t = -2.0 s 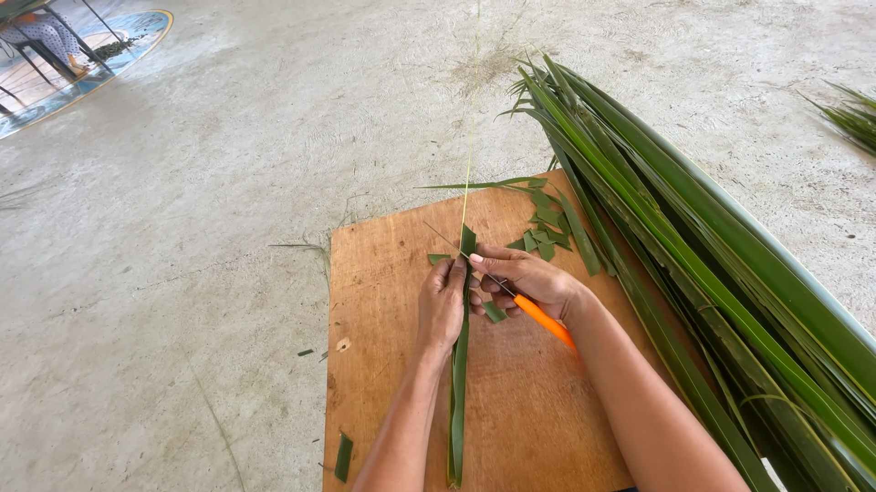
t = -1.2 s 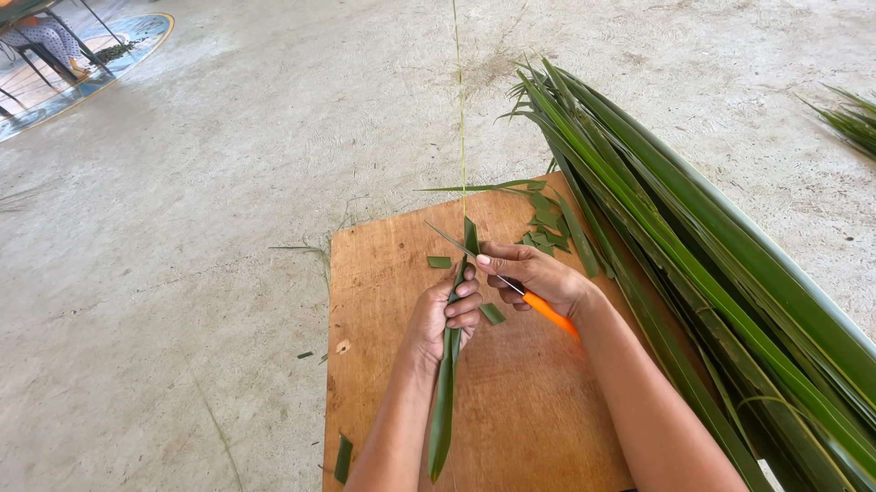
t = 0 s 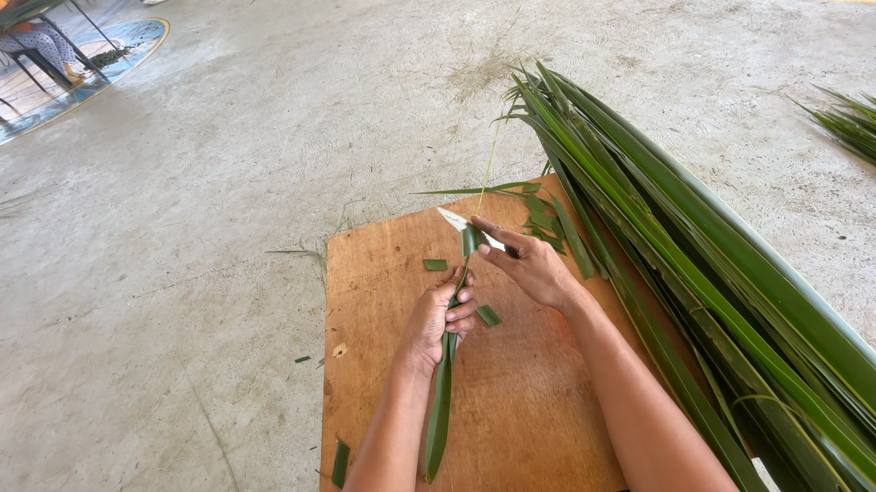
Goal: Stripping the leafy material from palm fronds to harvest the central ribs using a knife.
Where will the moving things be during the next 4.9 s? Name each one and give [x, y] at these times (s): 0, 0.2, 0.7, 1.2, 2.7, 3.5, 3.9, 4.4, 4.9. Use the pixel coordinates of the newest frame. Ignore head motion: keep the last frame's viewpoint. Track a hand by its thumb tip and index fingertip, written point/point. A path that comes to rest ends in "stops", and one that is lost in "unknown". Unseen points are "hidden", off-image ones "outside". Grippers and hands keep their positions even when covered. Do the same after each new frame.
orange-handled knife: [509, 254] [535, 250] [521, 285] [533, 272] [502, 259] [528, 278] [532, 271] [510, 297] [505, 298]
green palm leaflet with thin central rib: [461, 280] [463, 279] [476, 276] [486, 269] [458, 269] [466, 269] [488, 260] [463, 254] [452, 261]
left hand: [458, 273]/[468, 283] [459, 273]/[470, 284] [475, 272]/[487, 286] [480, 278]/[491, 288] [452, 270]/[465, 278] [462, 270]/[475, 281] [475, 275]/[493, 288] [460, 267]/[473, 276] [446, 266]/[458, 273]
right hand: [478, 250]/[474, 218] [510, 229]/[510, 201] [489, 238]/[490, 254] [511, 217]/[492, 214] [469, 259]/[468, 219] [500, 233]/[503, 220] [508, 219]/[506, 229] [475, 253]/[473, 270] [468, 258]/[464, 271]

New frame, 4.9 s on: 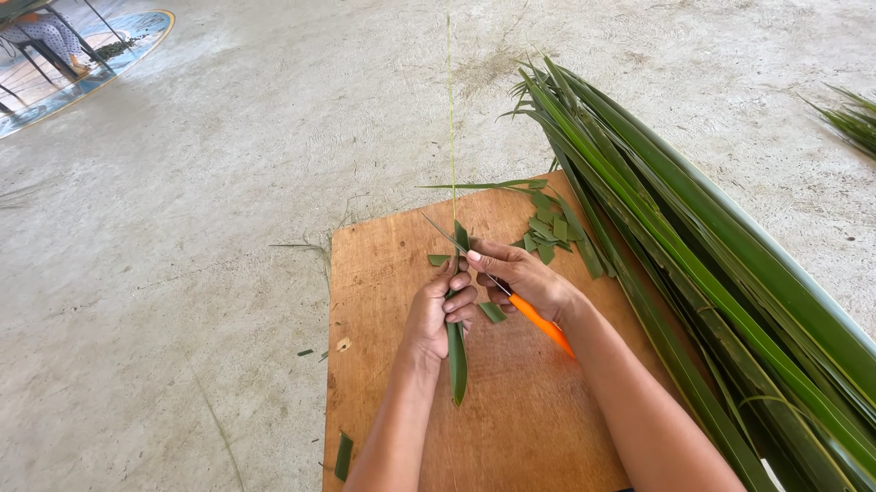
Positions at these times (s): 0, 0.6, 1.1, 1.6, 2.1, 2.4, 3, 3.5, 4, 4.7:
orange-handled knife: [509, 294] [502, 258] [536, 251] [530, 272] [537, 272] [526, 287] [514, 290] [498, 264] [505, 257] [526, 270]
green palm leaflet with thin central rib: [456, 256] [463, 251] [470, 251] [486, 247] [489, 241] [467, 239] [460, 243] [459, 242] [465, 246] [466, 244]
left hand: [450, 260]/[462, 268] [457, 260]/[470, 273] [467, 265]/[478, 276] [476, 266]/[496, 277] [478, 270]/[490, 275] [464, 262]/[474, 266] [456, 258]/[467, 267] [446, 261]/[457, 274] [454, 265]/[463, 277] [457, 266]/[466, 278]
right hand: [472, 253]/[468, 266] [468, 257]/[467, 219] [508, 219]/[526, 189] [503, 223]/[489, 215] [510, 217]/[507, 228] [490, 238]/[480, 250] [475, 256]/[462, 263] [465, 270]/[462, 227] [474, 259]/[463, 233] [493, 235]/[482, 212]

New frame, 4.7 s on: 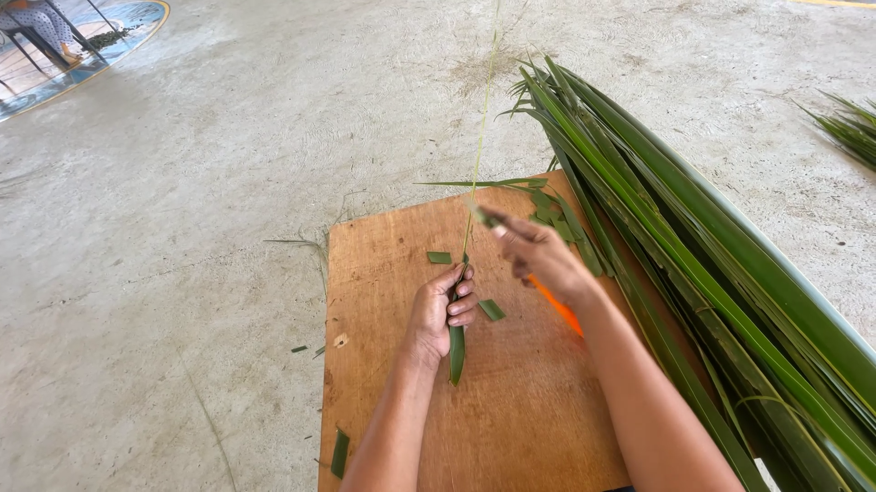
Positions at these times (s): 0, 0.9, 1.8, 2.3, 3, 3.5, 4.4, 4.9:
orange-handled knife: [527, 271] [524, 279] [516, 289] [502, 254] [526, 278] [524, 285] [513, 292] [504, 256]
green palm leaflet with thin central rib: [467, 243] [484, 244] [469, 234] [464, 236] [483, 232] [477, 231] [463, 233] [475, 231]
left hand: [457, 265]/[466, 277] [480, 269]/[496, 282] [464, 262]/[477, 271] [462, 269]/[472, 272] [475, 264]/[492, 278] [472, 268]/[485, 276] [453, 263]/[464, 271] [463, 270]/[473, 275]
right hand: [495, 235]/[484, 212] [494, 235]/[477, 227] [482, 249]/[471, 254] [470, 255]/[469, 218] [496, 234]/[483, 217] [492, 241]/[487, 253] [474, 259]/[462, 255] [476, 258]/[465, 230]

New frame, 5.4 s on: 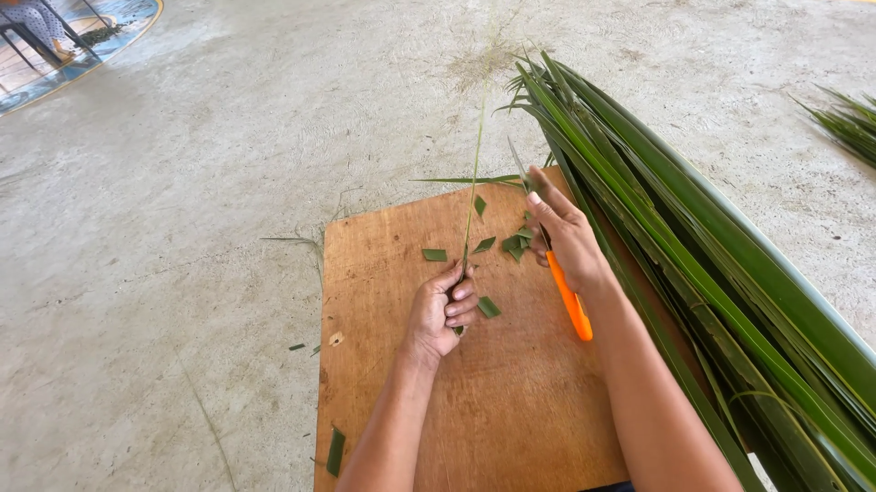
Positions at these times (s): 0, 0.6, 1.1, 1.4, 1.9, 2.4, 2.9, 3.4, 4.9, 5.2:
orange-handled knife: [549, 250] [533, 257] [523, 261] [534, 258] [531, 263] [528, 266] [529, 260] [519, 268] [495, 265] [499, 261]
green palm leaflet with thin central rib: [468, 225] [488, 223] [455, 224] [477, 223] [500, 220] [451, 219] [499, 219] [469, 220] [456, 220] [471, 214]
left hand: [457, 266]/[468, 273] [467, 268]/[477, 284] [447, 261]/[458, 269] [459, 268]/[470, 279] [467, 270]/[477, 283] [449, 261]/[465, 267] [490, 271]/[502, 283] [459, 266]/[475, 273] stops
right hand: [531, 199]/[533, 170] [534, 196]/[494, 200] [514, 208]/[490, 229] [535, 192]/[501, 201] [508, 222]/[504, 232] [509, 208]/[515, 214] [499, 227]/[492, 232] [507, 208]/[487, 219] [468, 257]/[475, 233] [468, 266]/[470, 212]

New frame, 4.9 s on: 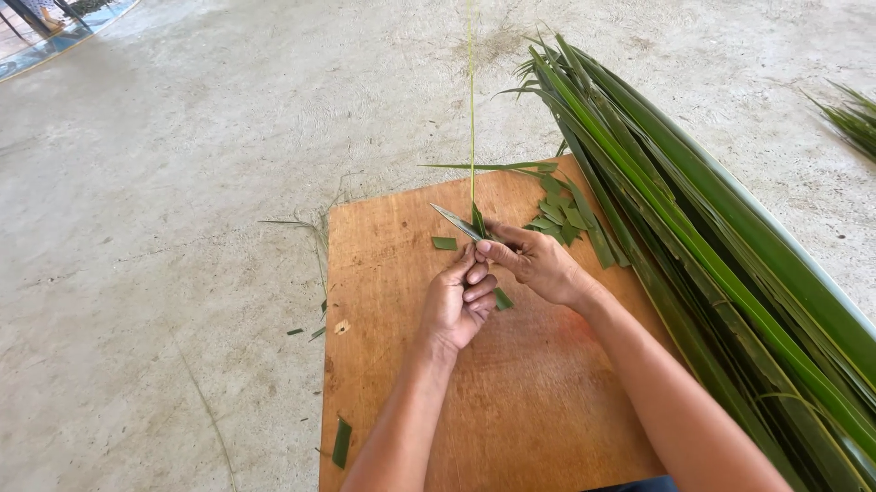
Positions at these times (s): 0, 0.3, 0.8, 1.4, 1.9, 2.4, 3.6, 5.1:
orange-handled knife: [511, 256] [517, 252] [546, 252] [546, 239] [526, 255] [545, 234] [539, 282] [530, 243]
green palm leaflet with thin central rib: [474, 208] [488, 202] [507, 203] [485, 207] [496, 204] [509, 190] [488, 200] [499, 197]
left hand: [468, 247]/[477, 259] [471, 251]/[483, 263] [476, 258]/[488, 272] [470, 255]/[485, 263] [478, 253]/[485, 268] [482, 259]/[490, 271] [484, 254]/[497, 263] [482, 259]/[489, 273]
right hand: [485, 246]/[491, 222] [485, 256]/[490, 200] [503, 240]/[507, 211] [520, 227]/[548, 178] [494, 256]/[497, 217] [509, 225]/[517, 189] [502, 241]/[491, 221] [497, 237]/[492, 213]

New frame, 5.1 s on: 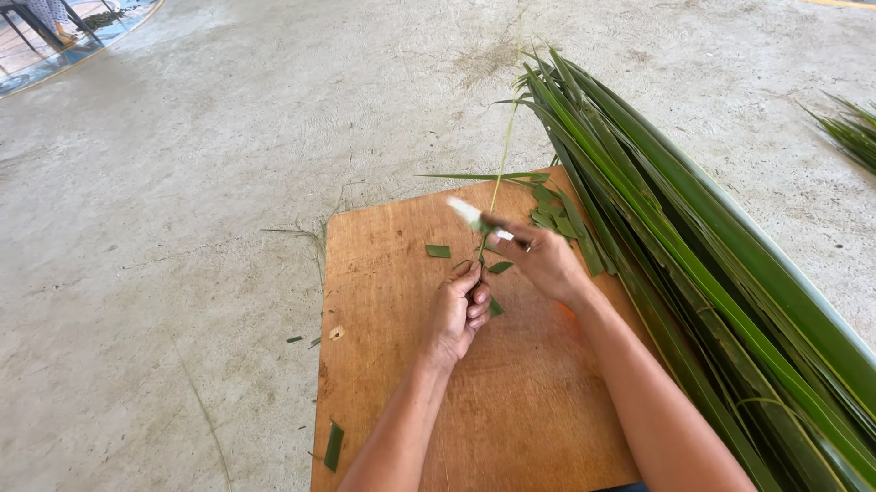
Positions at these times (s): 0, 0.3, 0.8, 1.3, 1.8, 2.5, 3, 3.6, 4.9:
orange-handled knife: [523, 250] [551, 251] [514, 266] [545, 224] [530, 247] [549, 237] [513, 264] [523, 263] [518, 275]
green palm leaflet with thin central rib: [493, 205] [488, 207] [487, 199] [508, 198] [504, 191] [477, 194] [475, 206] [494, 218] [467, 179]
left hand: [475, 266]/[483, 280] [467, 263]/[477, 276] [468, 267]/[465, 284] [473, 272]/[470, 289] [473, 269]/[470, 288] [455, 268]/[449, 282] [457, 272]/[458, 282] [468, 263]/[476, 275] [481, 263]/[478, 258]
right hand: [490, 244]/[485, 221] [529, 209]/[540, 175] [480, 270]/[497, 197] [520, 171]/[535, 158] [488, 225]/[480, 219] [517, 201]/[531, 180] [480, 228]/[481, 248] [482, 238]/[488, 248] [475, 249]/[476, 257]

